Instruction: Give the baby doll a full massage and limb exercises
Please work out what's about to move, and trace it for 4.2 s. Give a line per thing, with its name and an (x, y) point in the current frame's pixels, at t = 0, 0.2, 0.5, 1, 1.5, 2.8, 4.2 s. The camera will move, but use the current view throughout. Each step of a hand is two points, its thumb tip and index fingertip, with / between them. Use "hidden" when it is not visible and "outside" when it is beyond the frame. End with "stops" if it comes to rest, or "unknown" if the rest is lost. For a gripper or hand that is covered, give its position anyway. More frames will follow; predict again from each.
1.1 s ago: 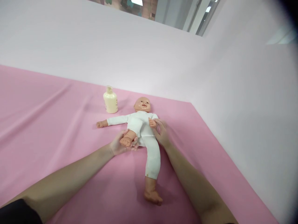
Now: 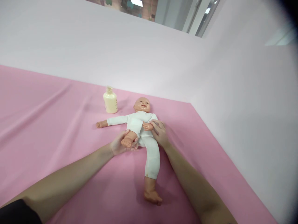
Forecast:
left hand: (129, 129)/(135, 141) (129, 131)/(136, 143) (125, 167)/(132, 171) (125, 164)/(131, 170) (129, 130)/(130, 145) (119, 147)/(128, 160) (129, 164)/(136, 168)
right hand: (153, 128)/(148, 122) (153, 128)/(150, 121) (160, 123)/(163, 116) (167, 121)/(173, 116) (157, 125)/(159, 118) (167, 121)/(172, 118) (166, 122)/(170, 117)

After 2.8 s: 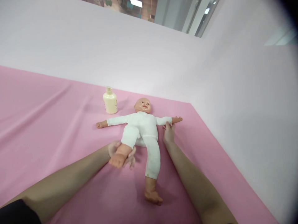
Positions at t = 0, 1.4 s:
left hand: (119, 147)/(128, 160) (129, 165)/(136, 168)

